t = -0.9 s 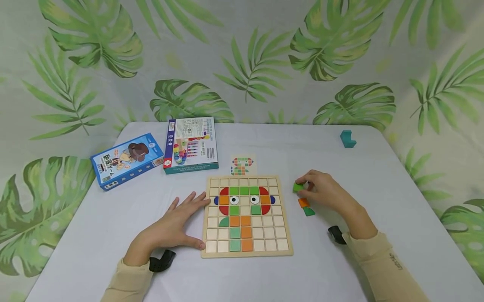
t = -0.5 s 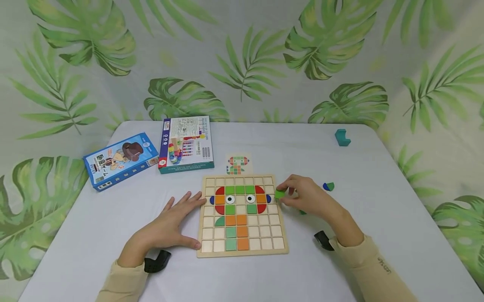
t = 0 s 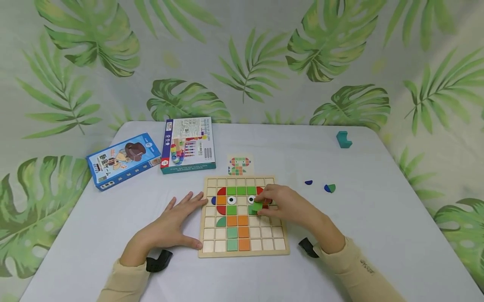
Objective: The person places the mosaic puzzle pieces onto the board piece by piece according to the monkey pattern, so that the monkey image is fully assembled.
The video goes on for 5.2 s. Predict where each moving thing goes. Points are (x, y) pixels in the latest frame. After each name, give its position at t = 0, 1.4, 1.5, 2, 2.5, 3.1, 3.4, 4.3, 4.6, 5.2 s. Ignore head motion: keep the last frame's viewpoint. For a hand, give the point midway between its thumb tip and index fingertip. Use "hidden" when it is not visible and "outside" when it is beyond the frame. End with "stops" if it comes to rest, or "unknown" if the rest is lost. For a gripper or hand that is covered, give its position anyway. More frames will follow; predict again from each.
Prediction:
green square tile: (257, 206) (222, 236) (222, 236) stops
right hand: (260, 208) (224, 238) (224, 238) (226, 238) (226, 238) (248, 219) (269, 207) (298, 201) stops

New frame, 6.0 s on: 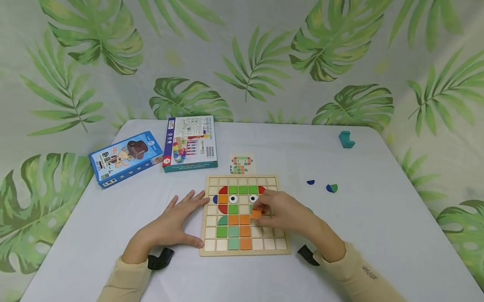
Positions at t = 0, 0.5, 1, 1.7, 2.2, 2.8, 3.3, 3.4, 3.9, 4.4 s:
orange square tile: (256, 214) (235, 231) (223, 242) stops
teal quarter-circle tile: (307, 211) (307, 211) (307, 211) (307, 211) (307, 211) (307, 211) (307, 210) (306, 210) (293, 212) (265, 228)
right hand: (259, 216) (237, 232) (226, 243) (224, 247) (229, 244) (298, 208) (306, 212) (305, 212) (295, 215) (267, 228)

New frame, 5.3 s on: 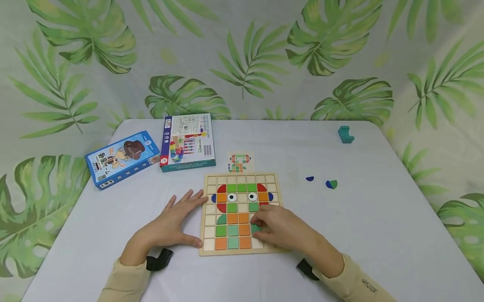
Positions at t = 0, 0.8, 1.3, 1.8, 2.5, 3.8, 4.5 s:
teal quarter-circle tile: (334, 184) (334, 184) (334, 184) (334, 184) (335, 187) (304, 193) (235, 227)
right hand: (256, 230) (256, 232) (255, 233) (290, 195) (334, 187) (307, 197) (240, 228)

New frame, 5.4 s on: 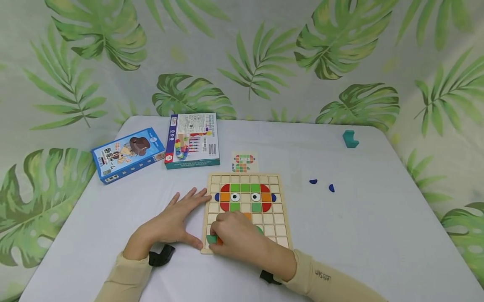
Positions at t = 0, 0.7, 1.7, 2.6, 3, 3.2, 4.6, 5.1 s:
blue semicircle tile: (313, 181) (313, 181) (313, 181) (314, 181) (314, 181) (314, 180) (243, 212) (215, 227)
right hand: (217, 239) (219, 242) (217, 242) (303, 181) (313, 179) (312, 181) (242, 214) (215, 228)

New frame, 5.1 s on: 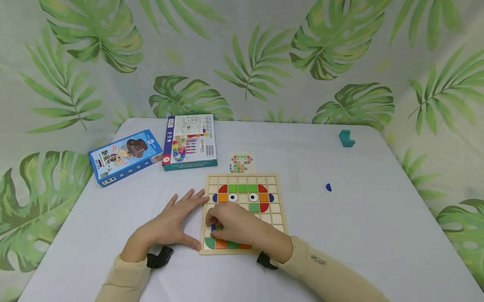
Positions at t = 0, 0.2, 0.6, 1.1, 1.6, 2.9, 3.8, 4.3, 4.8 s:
blue semicircle tile: (328, 187) (328, 187) (328, 187) (328, 187) (328, 187) (330, 184) (330, 184) (330, 183) (312, 182)
right hand: (213, 229) (211, 230) (212, 229) (214, 230) (212, 230) (329, 186) (326, 186) (330, 186) (312, 185)

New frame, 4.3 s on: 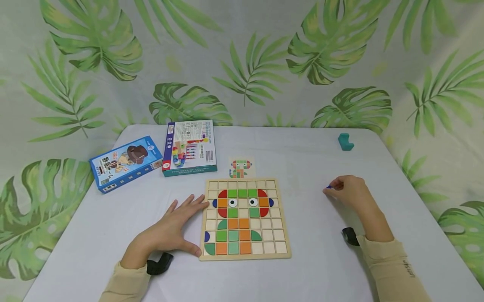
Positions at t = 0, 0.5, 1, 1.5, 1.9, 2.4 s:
blue semicircle tile: (329, 187) (311, 186) (262, 196) (237, 205) (224, 212) (215, 221)
right hand: (329, 190) (311, 189) (263, 198) (239, 207) (226, 216) (218, 224)

